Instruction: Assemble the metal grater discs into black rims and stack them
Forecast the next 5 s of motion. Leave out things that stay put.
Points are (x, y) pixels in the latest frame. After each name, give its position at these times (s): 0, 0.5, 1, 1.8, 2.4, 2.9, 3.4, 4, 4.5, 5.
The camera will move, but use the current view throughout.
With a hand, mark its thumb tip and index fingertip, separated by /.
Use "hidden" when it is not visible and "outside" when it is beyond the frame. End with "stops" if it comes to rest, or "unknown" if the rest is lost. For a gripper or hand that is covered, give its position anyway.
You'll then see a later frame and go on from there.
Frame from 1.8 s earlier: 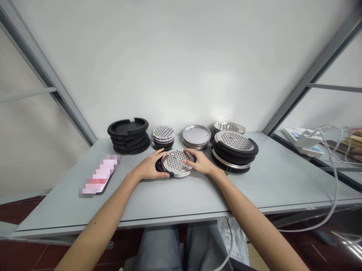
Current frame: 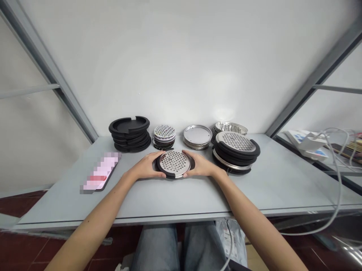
metal grater disc in black rim: (175, 163) (174, 163) (174, 162) (174, 162) (174, 162) (174, 161) (174, 157) (174, 154) (173, 155) (174, 157)
left hand: (166, 178)/(167, 151) (163, 176)/(161, 150) (164, 175)/(163, 150) (165, 178)/(165, 151) (165, 178)/(165, 151) (166, 178)/(166, 151) (166, 164)/(165, 152) (164, 159)/(164, 150) (166, 163)/(164, 150) (167, 172)/(166, 151)
right hand: (184, 177)/(182, 150) (185, 175)/(182, 150) (184, 175)/(182, 150) (184, 175)/(182, 150) (184, 174)/(182, 149) (184, 172)/(181, 150) (182, 169)/(181, 149) (182, 161)/(183, 146) (184, 159)/(183, 146) (183, 164)/(183, 145)

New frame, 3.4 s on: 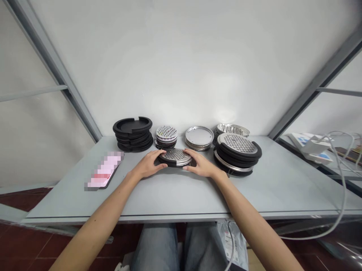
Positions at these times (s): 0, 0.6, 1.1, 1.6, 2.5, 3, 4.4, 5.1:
left hand: (168, 164)/(167, 153) (166, 160)/(165, 151) (168, 163)/(166, 151) (168, 173)/(167, 152) (169, 178)/(168, 152) (170, 178)/(167, 150) (170, 175)/(169, 153) (166, 158)/(166, 152)
right hand: (183, 170)/(182, 150) (184, 162)/(184, 147) (185, 160)/(184, 147) (184, 165)/(185, 146) (183, 176)/(182, 153) (183, 175)/(182, 152) (182, 166)/(182, 151) (183, 159)/(182, 152)

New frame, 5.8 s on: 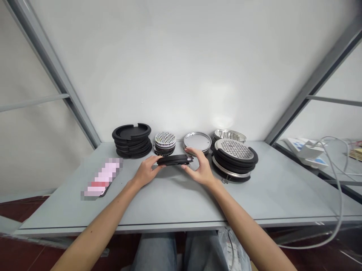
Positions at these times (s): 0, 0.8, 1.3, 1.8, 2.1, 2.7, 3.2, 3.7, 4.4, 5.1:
metal grater disc in black rim: (175, 160) (178, 165) (227, 136) (243, 143) (237, 146) stops
left hand: (164, 165)/(164, 158) (165, 165)/(167, 158) (165, 165)/(168, 158) (165, 165)/(168, 161) (165, 166)/(167, 162) (165, 165)/(168, 164) (165, 167)/(167, 165) (162, 165)/(164, 160) (164, 167)/(165, 164) (164, 168)/(165, 165)
right hand: (183, 166)/(186, 149) (184, 168)/(178, 157) (235, 135)/(239, 115) (240, 145)/(232, 136) (233, 147)/(225, 138) (225, 150)/(222, 142) (198, 164)/(192, 155) (177, 165)/(174, 160) (179, 167)/(178, 162) (193, 154)/(190, 146)

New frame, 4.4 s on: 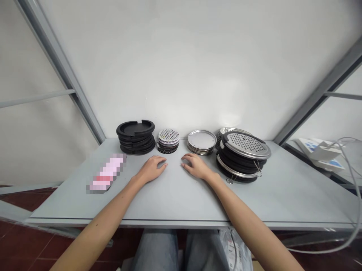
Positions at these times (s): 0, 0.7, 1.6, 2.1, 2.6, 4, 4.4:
shallow round metal tray: (201, 139) (202, 140) (198, 141) (173, 157) (174, 167) (180, 164) (181, 164)
left hand: (167, 164)/(168, 161) (167, 165)/(168, 162) (168, 164)/(169, 161) (159, 155)/(163, 149) (166, 163)/(168, 153) (170, 172)/(171, 157) (170, 156)/(169, 145)
right hand: (182, 165)/(181, 160) (197, 152)/(194, 144) (197, 151)/(189, 145) (183, 163)/(174, 158) (175, 181)/(170, 164) (189, 159)/(192, 154) (189, 159)/(192, 151)

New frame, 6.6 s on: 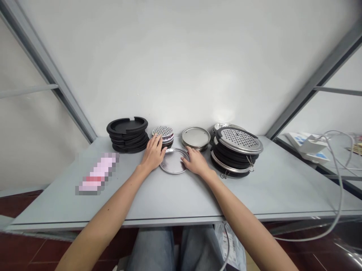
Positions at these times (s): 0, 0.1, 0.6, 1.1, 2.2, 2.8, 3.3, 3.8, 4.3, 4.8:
small perforated metal disc: (162, 132) (162, 131) (162, 130) (165, 131) (182, 142) (180, 150) (178, 157) (174, 159) stops
left hand: (165, 147)/(165, 138) (165, 147)/(164, 138) (163, 145)/(161, 135) (165, 145)/(165, 134) (169, 153)/(171, 154) (162, 158)/(166, 156) (167, 161)/(167, 152) (171, 174)/(169, 153) (171, 174)/(168, 153) (170, 172)/(167, 150)
right hand: (182, 158)/(186, 147) (183, 158)/(185, 147) (183, 158)/(184, 150) (182, 158)/(185, 148) (195, 145)/(194, 138) (191, 145)/(188, 140) (188, 148)/(184, 147) (183, 151)/(181, 152) (185, 154)/(179, 150) (185, 155)/(179, 151)

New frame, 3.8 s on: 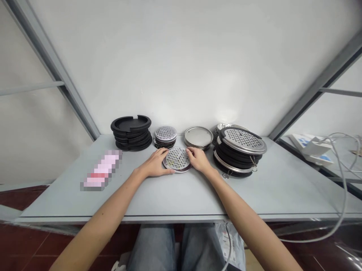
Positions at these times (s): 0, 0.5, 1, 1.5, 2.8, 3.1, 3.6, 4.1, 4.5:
right hand: (186, 150)/(183, 151) (188, 153)/(182, 149) (188, 154)/(182, 150) (188, 155)/(183, 148) (184, 161)/(184, 158) stops

